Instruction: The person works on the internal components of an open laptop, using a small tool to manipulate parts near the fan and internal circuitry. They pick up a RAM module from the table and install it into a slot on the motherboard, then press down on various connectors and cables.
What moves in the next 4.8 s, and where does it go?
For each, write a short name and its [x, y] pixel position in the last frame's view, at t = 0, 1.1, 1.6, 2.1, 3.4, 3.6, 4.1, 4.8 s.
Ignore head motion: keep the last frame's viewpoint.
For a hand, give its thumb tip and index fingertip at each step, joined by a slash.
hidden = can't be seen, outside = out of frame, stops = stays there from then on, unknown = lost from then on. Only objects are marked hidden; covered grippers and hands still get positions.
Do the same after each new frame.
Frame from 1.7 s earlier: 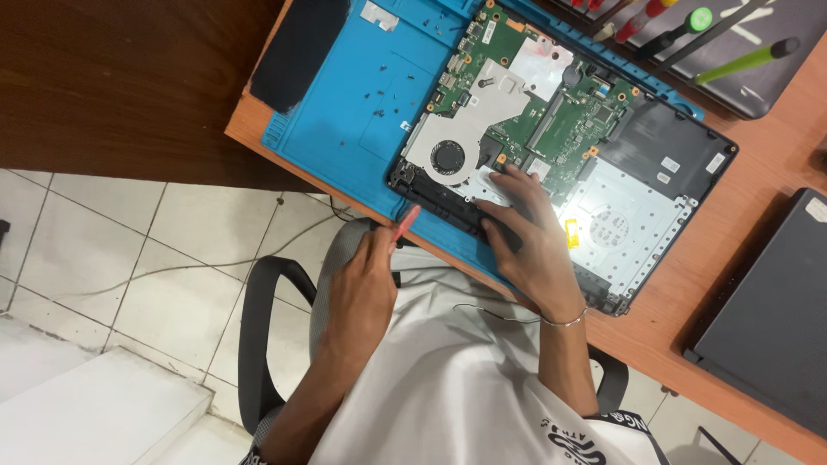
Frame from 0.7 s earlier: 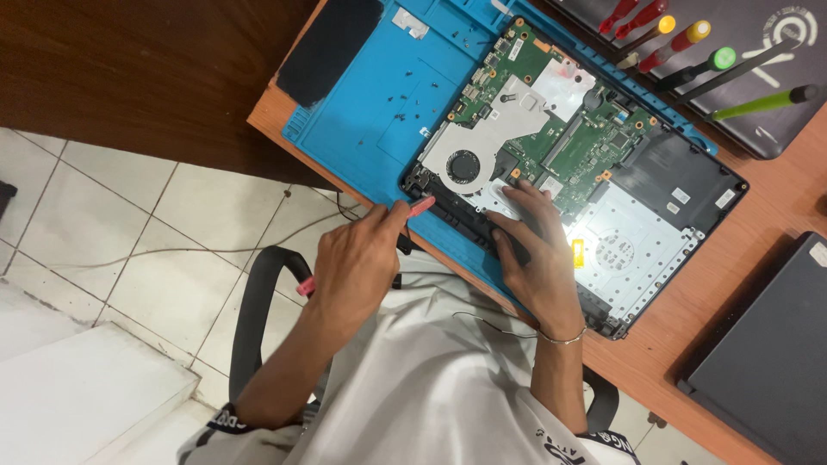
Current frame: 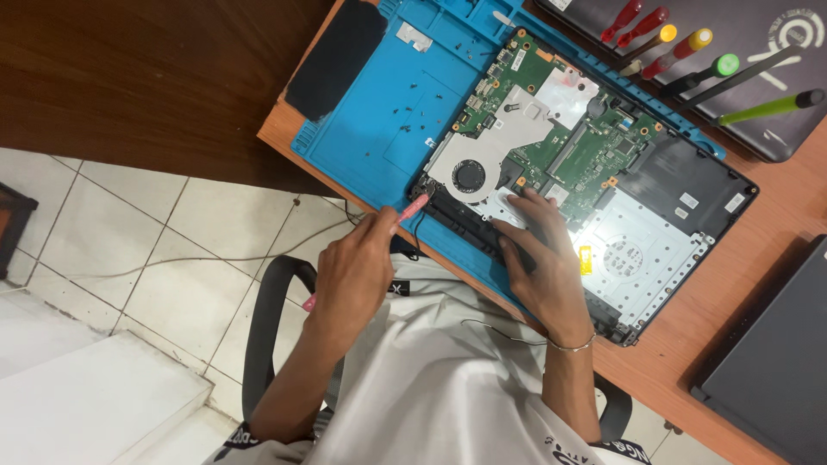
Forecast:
pink toothbrush: [367, 252] [372, 247] [410, 255] [424, 249] [385, 248] [389, 245] [443, 236] [453, 233]
left hand: [385, 232]/[386, 223] [390, 234]/[397, 220] [425, 246]/[434, 237] [437, 247]/[449, 231] [403, 225]/[403, 219] [406, 223]/[407, 219] [455, 239]/[470, 217] [465, 235]/[494, 207]
right hand: [502, 240]/[495, 223] [502, 243]/[494, 223] [503, 243]/[496, 225] [506, 246]/[500, 225] [502, 245]/[498, 229] [506, 246]/[503, 228] [549, 251]/[553, 229] [564, 254]/[572, 232]

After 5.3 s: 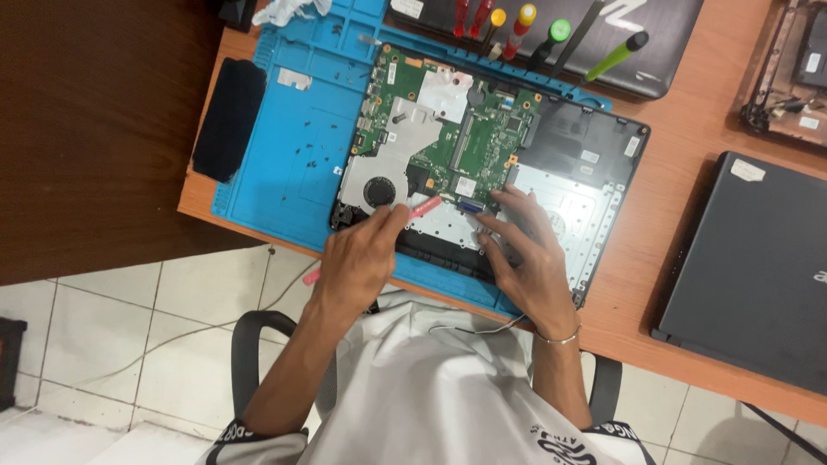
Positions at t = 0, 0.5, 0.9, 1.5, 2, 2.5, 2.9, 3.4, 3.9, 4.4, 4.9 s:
pink toothbrush: [373, 239] [366, 265] [359, 259] [385, 250] [395, 246] [393, 255] [385, 254] [383, 258] [403, 258] [412, 260] [414, 263]
left hand: [385, 235]/[402, 216] [378, 259]/[399, 238] [370, 253]/[394, 238] [411, 254]/[425, 241] [416, 250]/[434, 248] [413, 264]/[432, 263] [404, 262]/[425, 256] [404, 268]/[426, 263] [424, 268]/[441, 262] [450, 275]/[459, 264] [457, 275]/[457, 267]
right hand: [482, 238]/[480, 216] [480, 237]/[480, 216] [490, 237]/[483, 216] [524, 249]/[511, 224] [522, 248]/[512, 226] [522, 249]/[511, 225] [523, 250]/[512, 226] [535, 256]/[522, 230] [546, 259]/[532, 233] [547, 261]/[535, 235] [551, 260]/[538, 236]

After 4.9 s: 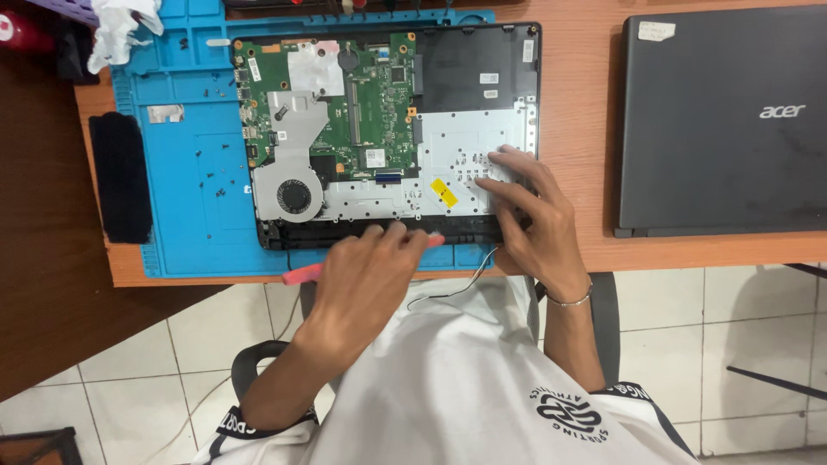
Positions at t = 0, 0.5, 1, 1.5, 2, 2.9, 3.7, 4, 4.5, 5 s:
pink toothbrush: [364, 258] [365, 253] [375, 247] [397, 239] [411, 247] [403, 228] [297, 270] [323, 277] [306, 276] [283, 270]
left hand: [411, 253]/[409, 245] [410, 253]/[408, 244] [399, 251]/[430, 233] [419, 244]/[445, 223] [438, 251]/[458, 237] [426, 232]/[451, 218] [313, 272]/[335, 249] [331, 263]/[332, 235] [311, 252]/[308, 239] [286, 251]/[283, 243]
right hand: [501, 201]/[478, 182] [502, 201]/[481, 182] [519, 198]/[492, 179] [546, 198]/[511, 177] [548, 203]/[515, 181] [547, 201]/[515, 179] [508, 200]/[474, 181] [455, 196]/[433, 176] [364, 206]/[346, 178] [326, 211]/[304, 182]

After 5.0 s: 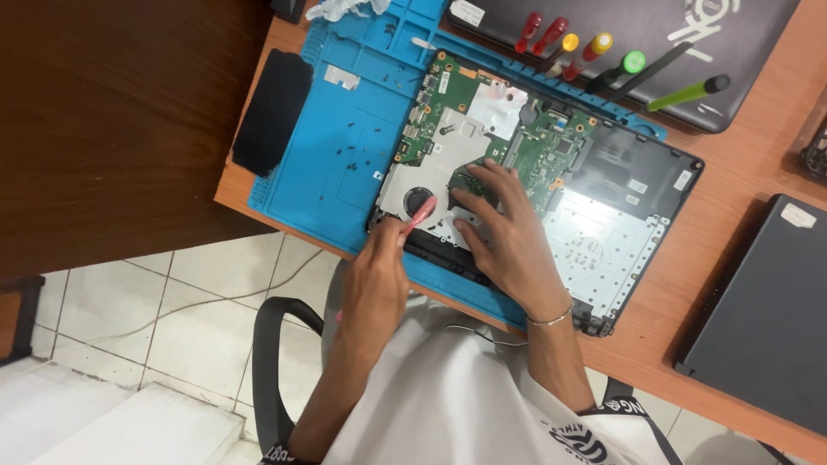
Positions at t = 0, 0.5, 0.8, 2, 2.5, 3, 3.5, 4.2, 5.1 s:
pink toothbrush: [388, 256] [365, 244] [360, 235] [341, 218] [343, 215] [352, 219] [343, 216] [349, 222] [356, 227]
left hand: [399, 240]/[399, 232] [378, 226]/[380, 215] [371, 222]/[384, 203] [357, 220]/[388, 188] [368, 217]/[399, 185] [382, 213]/[401, 194] [369, 216]/[392, 186] [369, 218]/[401, 189] [377, 220]/[400, 202]
right hand: [457, 225]/[454, 193] [440, 236]/[428, 210] [439, 236]/[424, 214] stops

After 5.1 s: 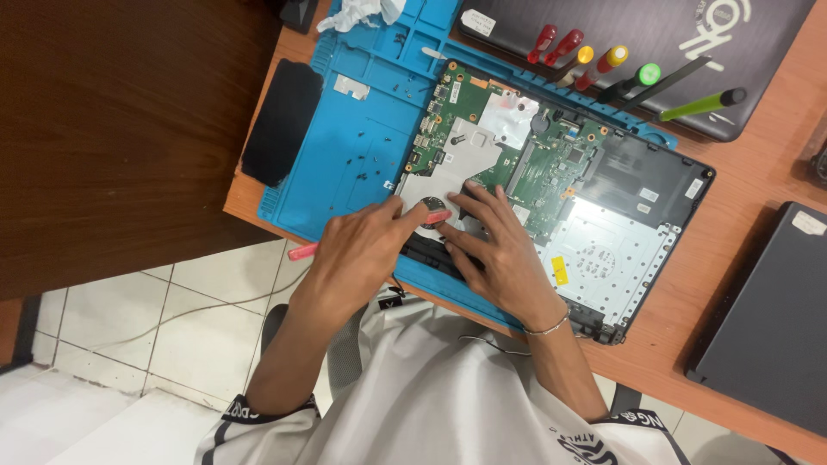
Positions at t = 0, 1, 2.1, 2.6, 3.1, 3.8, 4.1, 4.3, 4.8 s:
pink toothbrush: [370, 235] [365, 230] [366, 233] [362, 241] [371, 237] [357, 249] [366, 247] [373, 238] [369, 228]
left hand: [391, 228]/[414, 210] [381, 228]/[410, 206] [382, 231]/[408, 207] [376, 240]/[404, 228] [380, 226]/[407, 217] [369, 229]/[383, 235] [380, 238]/[396, 231] [383, 229]/[403, 222] [375, 220]/[396, 207]
right hand: [454, 248]/[438, 227] [454, 249]/[438, 228] [453, 249]/[438, 227] [474, 233]/[465, 214] [481, 225]/[478, 205] [477, 227]/[475, 206] [479, 226]/[477, 204] [480, 227]/[478, 204] [484, 228]/[484, 203]

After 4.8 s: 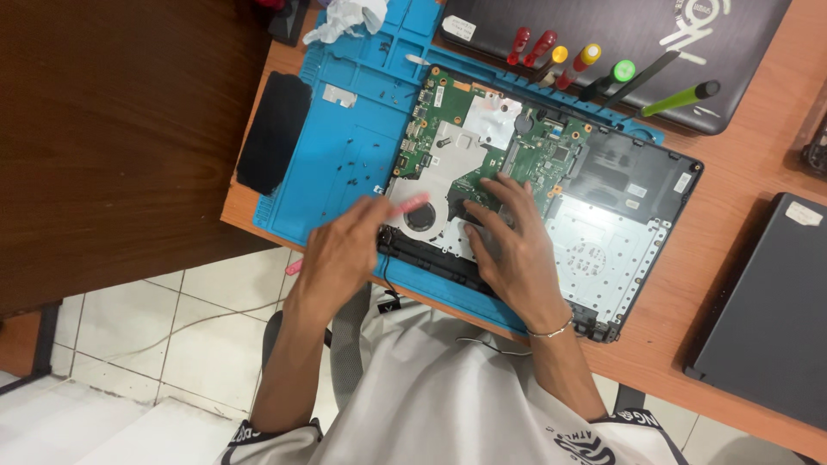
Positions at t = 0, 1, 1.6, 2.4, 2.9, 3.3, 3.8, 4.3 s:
pink toothbrush: [358, 234] [398, 235] [397, 238] [401, 271] [412, 270] [406, 255] [403, 262] [419, 261]
left hand: [363, 226]/[384, 213] [408, 233]/[435, 209] [413, 236]/[438, 206] [411, 270]/[427, 227] [420, 269]/[435, 227] [419, 242]/[430, 212] [428, 240]/[448, 203] [437, 243]/[452, 213]
right hand: [470, 230]/[468, 205] [492, 229]/[504, 190] [494, 230]/[504, 191] [494, 230]/[505, 193] [494, 230]/[505, 194] [493, 231]/[504, 196] [495, 232]/[505, 195] [525, 249]/[544, 204]

